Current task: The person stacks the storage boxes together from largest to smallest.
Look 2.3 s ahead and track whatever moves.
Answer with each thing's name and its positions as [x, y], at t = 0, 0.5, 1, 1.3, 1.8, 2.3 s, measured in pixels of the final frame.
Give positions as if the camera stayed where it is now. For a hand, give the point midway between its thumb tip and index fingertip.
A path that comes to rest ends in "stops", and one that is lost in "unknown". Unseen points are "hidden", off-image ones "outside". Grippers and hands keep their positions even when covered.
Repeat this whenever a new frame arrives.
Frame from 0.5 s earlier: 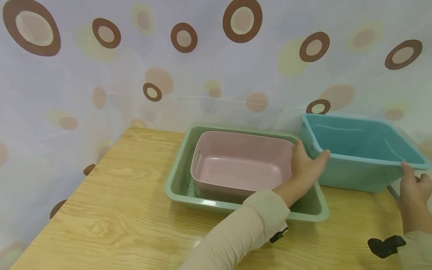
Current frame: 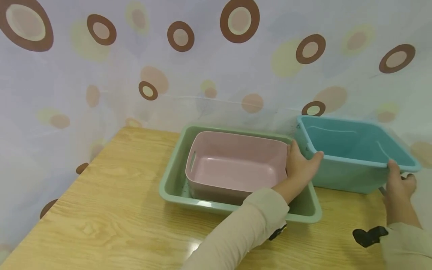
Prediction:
left hand: [309, 143] [308, 140] [310, 145] [312, 148] [316, 149] [315, 151]

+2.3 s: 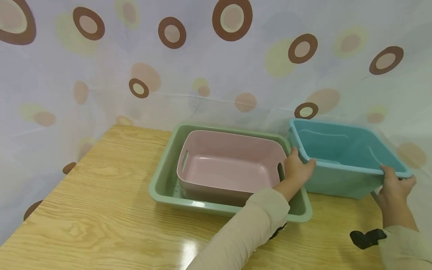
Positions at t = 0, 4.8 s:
blue plastic storage box: [345, 157] [278, 123]
left hand: [306, 151] [226, 108]

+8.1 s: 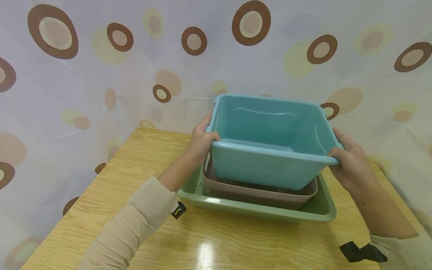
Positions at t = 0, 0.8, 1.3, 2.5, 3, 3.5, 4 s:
blue plastic storage box: [270, 141] [267, 146] [266, 148] [263, 154] [263, 156] stops
left hand: [220, 126] [220, 131] [220, 134] [218, 144] [218, 145] stops
right hand: [331, 142] [325, 147] [321, 149] [315, 159] [314, 161] [311, 161] [311, 163]

